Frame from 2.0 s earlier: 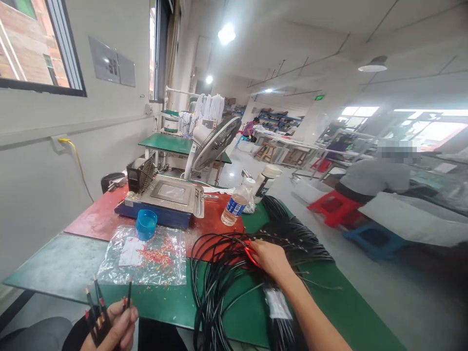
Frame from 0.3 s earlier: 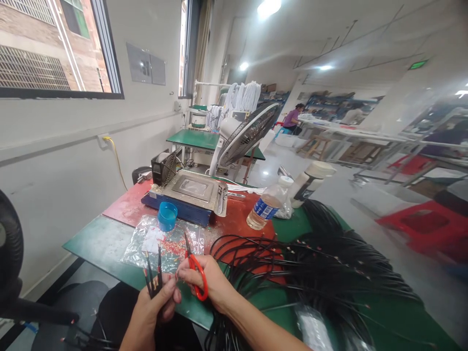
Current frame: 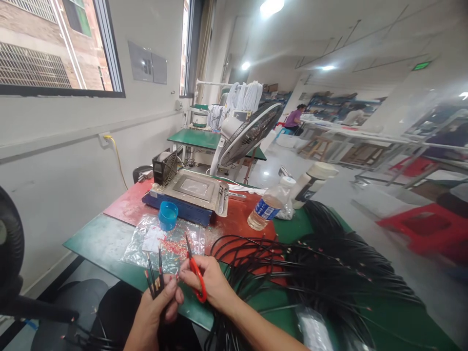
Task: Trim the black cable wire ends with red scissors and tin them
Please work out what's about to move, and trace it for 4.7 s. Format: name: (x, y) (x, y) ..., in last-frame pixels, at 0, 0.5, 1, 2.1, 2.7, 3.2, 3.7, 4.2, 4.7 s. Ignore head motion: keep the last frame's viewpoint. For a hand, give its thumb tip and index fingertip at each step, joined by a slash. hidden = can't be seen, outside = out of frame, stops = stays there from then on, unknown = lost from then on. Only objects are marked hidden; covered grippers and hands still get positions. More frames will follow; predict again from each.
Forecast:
red-handled scissors: (195, 267) (194, 266) (193, 271) (189, 280) (193, 276) (195, 267) (195, 266) (190, 272) (190, 273)
bunch of black cables: (156, 282) (155, 281) (156, 282) (149, 271) (152, 269) (161, 279) stops
left hand: (176, 276)/(180, 300) (175, 275)/(179, 296) (177, 276)/(178, 296) (171, 262)/(169, 279) (172, 262)/(173, 263) (183, 278)/(181, 285) (181, 278)/(183, 296) (177, 274)/(181, 295) (174, 273)/(178, 293)
right hand: (177, 277)/(182, 280) (177, 276)/(180, 279) (177, 280)/(182, 282) (180, 285)/(199, 285) (184, 278)/(204, 280) (182, 270)/(190, 283) (184, 267)/(192, 284) (181, 269)/(183, 289) (180, 272)/(179, 291)

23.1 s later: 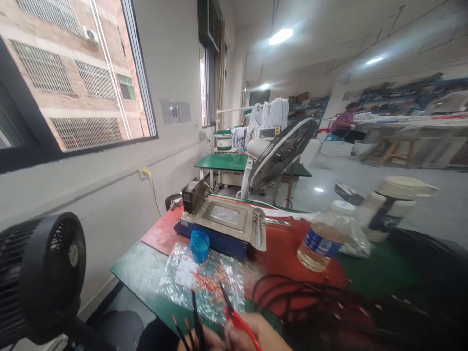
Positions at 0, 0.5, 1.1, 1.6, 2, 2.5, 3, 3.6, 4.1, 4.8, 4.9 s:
red-handled scissors: (235, 319) (236, 343) (238, 334) (243, 311) (243, 319) (240, 321) (240, 328) (241, 328) (238, 322) (240, 326) (240, 319)
bunch of black cables: (194, 333) (184, 310) (191, 303) (199, 313) (203, 318) (204, 318) (206, 321) (208, 322) (206, 319) (202, 322) (202, 321)
left hand: (203, 302)/(208, 309) (205, 308)/(202, 331) (213, 301)/(209, 317) (221, 322)/(221, 320) (225, 328)/(226, 329) (224, 324)/(227, 342) (222, 322)/outside (225, 326)/outside (224, 323)/(229, 350) (220, 322)/(223, 345) (220, 322)/(225, 347)
right hand: (228, 337)/(235, 345) (222, 347)/outside (224, 339)/(257, 345) (228, 306)/(237, 334) (226, 323)/(239, 344) (226, 313)/(233, 343) (226, 311)/(231, 350) (224, 313)/outside (227, 306)/(233, 346) (223, 323)/(236, 350) (227, 313)/(234, 345)

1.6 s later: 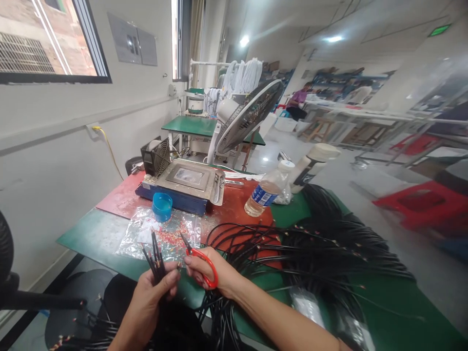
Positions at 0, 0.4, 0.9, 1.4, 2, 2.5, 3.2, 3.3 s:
red-handled scissors: (197, 258) (196, 264) (194, 266) (194, 271) (195, 271) (192, 267) (193, 270) (194, 264)
bunch of black cables: (157, 267) (161, 271) (162, 271) (163, 273) (165, 273) (163, 271) stops
left hand: (177, 270)/(178, 268) (181, 274)/(182, 273) (180, 271)/(182, 283) (178, 270)/(182, 291) (181, 272)/(183, 296) (180, 270)/(183, 289) stops
right hand: (184, 258)/(191, 275) (181, 272)/(192, 282) (182, 263)/(187, 283) (182, 262)/(184, 288) (180, 263)/(191, 288) (183, 257)/(187, 285) (178, 271)/(189, 287) (182, 263)/(187, 284)

